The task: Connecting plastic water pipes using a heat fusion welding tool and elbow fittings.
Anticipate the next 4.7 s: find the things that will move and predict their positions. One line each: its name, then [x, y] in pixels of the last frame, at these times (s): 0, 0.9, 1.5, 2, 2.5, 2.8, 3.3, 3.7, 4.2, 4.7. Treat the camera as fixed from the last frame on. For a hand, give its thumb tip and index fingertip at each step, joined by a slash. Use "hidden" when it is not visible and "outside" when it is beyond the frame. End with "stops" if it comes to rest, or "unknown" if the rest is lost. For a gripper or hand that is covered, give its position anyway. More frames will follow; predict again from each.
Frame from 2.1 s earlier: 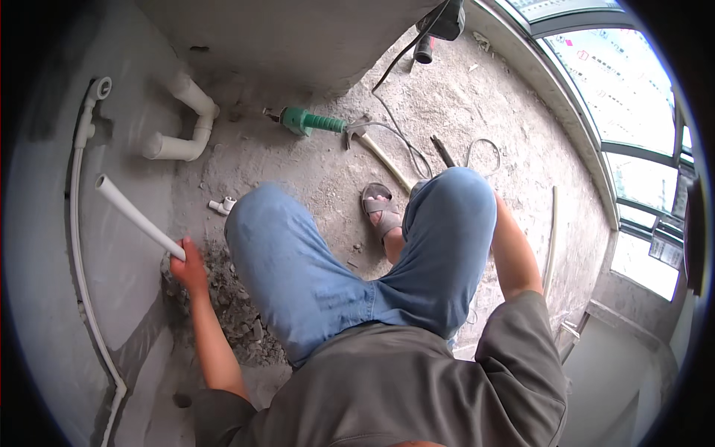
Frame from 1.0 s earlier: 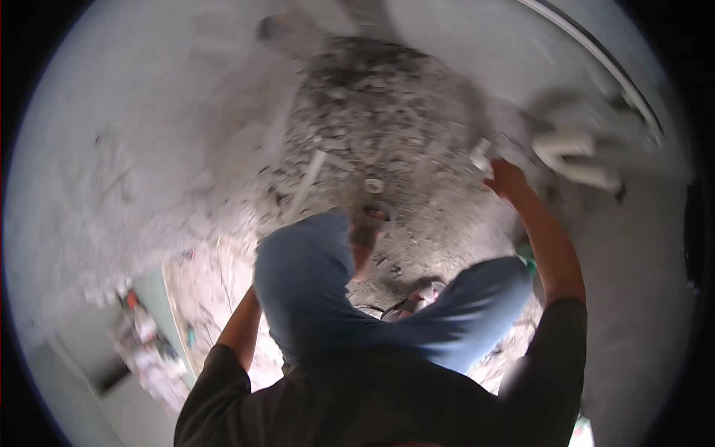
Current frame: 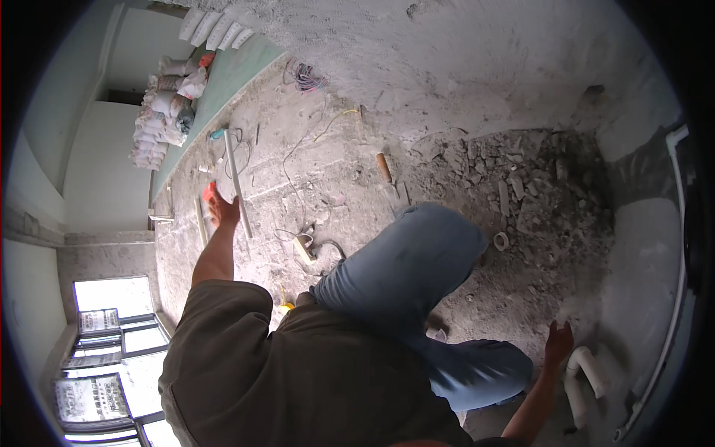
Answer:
white elbow fitting with pipe stub: [561, 320] [610, 332] [567, 332] [592, 365] [585, 368] [583, 360] [576, 353] [579, 357] [576, 353] [577, 363]
left hand: [233, 197]/[212, 187] [615, 323]/[610, 327] [565, 343]/[576, 342] [620, 354]/[585, 376] [620, 354]/[575, 383] [616, 347]/[577, 376] [613, 339]/[575, 365] [615, 344]/[577, 364] [604, 342]/[573, 362] [595, 343]/[578, 360]
right hand: [555, 323]/[563, 323] [572, 362]/[583, 362] [556, 327]/[558, 322] [578, 393]/[576, 387] [573, 419]/[583, 420] [572, 412]/[583, 413] [561, 403]/[573, 402] [562, 402]/[568, 402] [576, 401]/[571, 398] [577, 385]/[589, 372]

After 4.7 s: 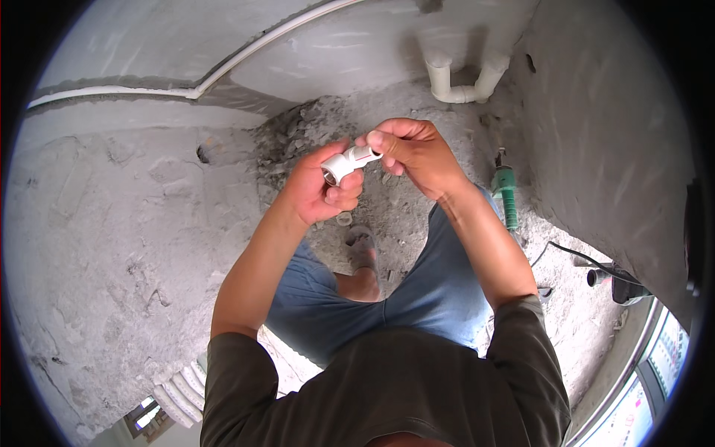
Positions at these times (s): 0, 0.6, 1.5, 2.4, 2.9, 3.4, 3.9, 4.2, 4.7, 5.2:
white elbow fitting with pipe stub: [350, 161] [367, 164] [355, 149] [362, 81] [346, 24] [326, 34] [350, 28] [357, 35] [356, 99] [365, 105]
green heat fusion welding tool: [504, 179] [504, 179] [504, 179] [504, 178] [580, 209] [533, 179] [538, 174] [535, 151] [506, 100] [490, 78]
left hand: [338, 137]/[357, 155] [350, 145]/[358, 150] [338, 140]/[356, 142] [366, 53]/[384, 62] [335, 11]/[345, 11] [317, 19]/[326, 18] [338, 15]/[348, 16] [343, 17]/[353, 22] [354, 90]/[363, 93] [364, 94]/[373, 96]
right hand: [372, 145]/[357, 135] [398, 113]/[391, 125] [466, 163]/[468, 171] [506, 211]/[511, 210] [551, 265]/[553, 255] [512, 239]/[515, 242] [519, 223]/[521, 236] [523, 201]/[528, 214] [514, 148]/[524, 159] [498, 123]/[509, 130]

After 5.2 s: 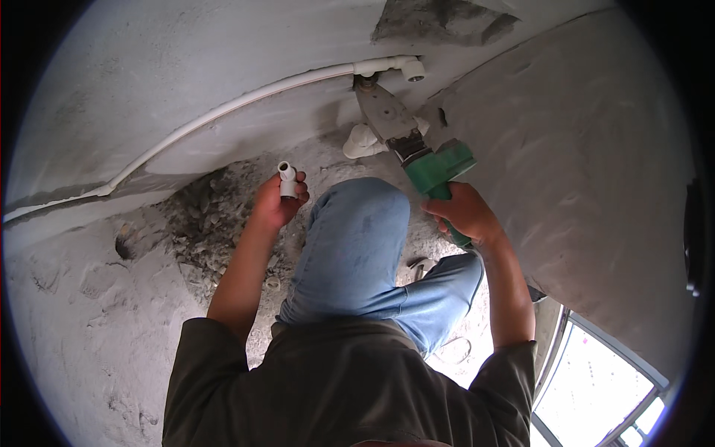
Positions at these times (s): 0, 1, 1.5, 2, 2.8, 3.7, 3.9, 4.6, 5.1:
white elbow fitting with pipe stub: [287, 180] [255, 115] [264, 107] [268, 114] [362, 114] [383, 106] stops
green heat fusion welding tool: [413, 151] [414, 149] [414, 157] [413, 159] [430, 173] [435, 170] [433, 167] [441, 174] [454, 167]
long white pipe with tee and elbow: [257, 95] [239, 102] [241, 98] [243, 105] [277, 100] stops
left hand: [285, 168]/[294, 170] [241, 98]/[255, 95] [252, 90]/[264, 90] [252, 96]/[265, 95] [348, 102]/[367, 114] [374, 95]/[386, 102] stops
right hand: [425, 206]/[434, 209] [426, 204]/[436, 211] [425, 212]/[434, 217] [424, 214]/[434, 222] [441, 230]/[449, 239] [445, 235]/[449, 240] [445, 232]/[449, 241] [447, 227]/[456, 239] [464, 222]/[476, 233]

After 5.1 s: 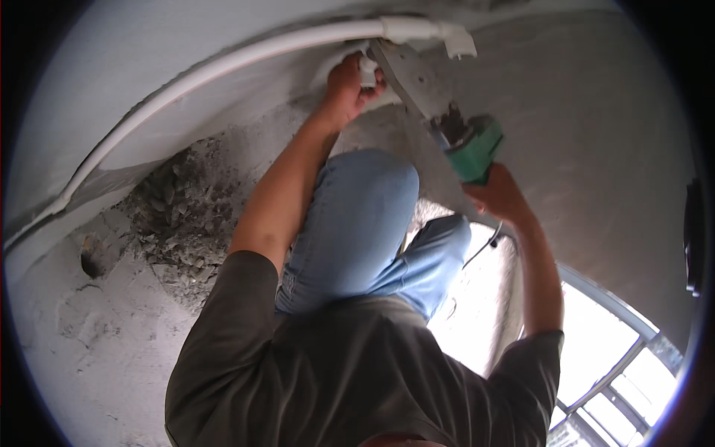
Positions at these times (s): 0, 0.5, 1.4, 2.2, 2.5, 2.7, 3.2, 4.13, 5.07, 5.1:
white elbow fitting with pipe stub: [368, 69] [349, 79] hidden [352, 84] [357, 80] [361, 78] [368, 74] [373, 75] stops
green heat fusion welding tool: [451, 129] [427, 141] [413, 141] [438, 131] [437, 132] [445, 132] [452, 132] [458, 133] stops
long white pipe with tee and elbow: [235, 61] [235, 61] [235, 61] [235, 61] [235, 61] [250, 69] [242, 72] [242, 72] [244, 64] [245, 65]
left hand: [356, 54]/[371, 60] [343, 55]/[356, 54] [346, 61]/[365, 64] [345, 53]/[365, 61] [347, 51]/[367, 56] [353, 52]/[370, 60] [364, 53]/[373, 62] [366, 58]/[379, 66] stops
right hand: [461, 184]/[474, 195] [441, 194]/[450, 203] [436, 193]/[446, 188] [469, 183]/[483, 166] [477, 76]/[477, 53] [414, 43]/[410, 26] [406, 44]/[414, 32] [404, 50]/[416, 30] [399, 54]/[418, 31] [399, 54]/[418, 31]

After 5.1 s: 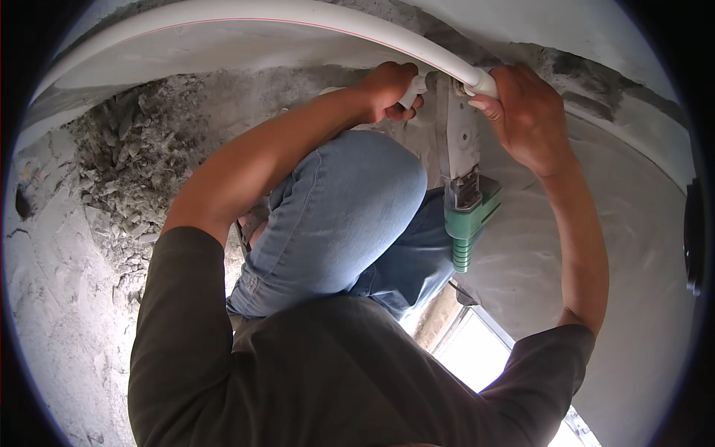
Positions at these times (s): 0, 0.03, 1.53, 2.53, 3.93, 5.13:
white elbow fitting with pipe stub: [412, 91] [412, 91] [401, 80] [415, 76] [422, 76] [423, 72]
green heat fusion welding tool: [464, 190] [464, 190] [450, 176] [461, 180] [472, 177] [462, 180]
long white pipe with tee and elbow: [290, 11] [291, 12] [308, 1] [408, 20] [457, 45] [466, 58]
left hand: [414, 66]/[424, 83] [415, 67]/[423, 84] [413, 67]/[416, 85] [415, 60]/[421, 76] [411, 55]/[430, 74] [412, 46]/[419, 50]
right hand: [468, 101]/[499, 90] [468, 101]/[500, 90] [469, 88]/[497, 84] [479, 85]/[499, 81] [493, 76]/[496, 72] [492, 79]/[496, 75]

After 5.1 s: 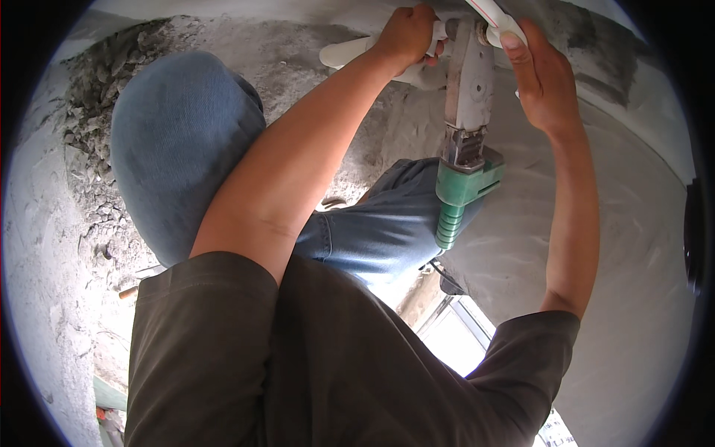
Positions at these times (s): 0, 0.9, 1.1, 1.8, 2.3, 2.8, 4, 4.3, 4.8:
left hand: [429, 7]/[434, 16] [429, 8]/[439, 22] outside/[434, 16] [431, 5]/[441, 28] outside/[451, 22] [436, 10]/[451, 29] [435, 15]/[449, 34] [430, 15]/[446, 34] [435, 20]/[447, 42]
right hand: [511, 33]/[513, 39] [515, 36]/[514, 38] [519, 37]/[516, 37] [522, 37]/[519, 35] [593, 127]/[586, 116] [447, 202]/[462, 187] [483, 212]/[494, 206] [555, 70]/[559, 58] [524, 46]/[525, 45]

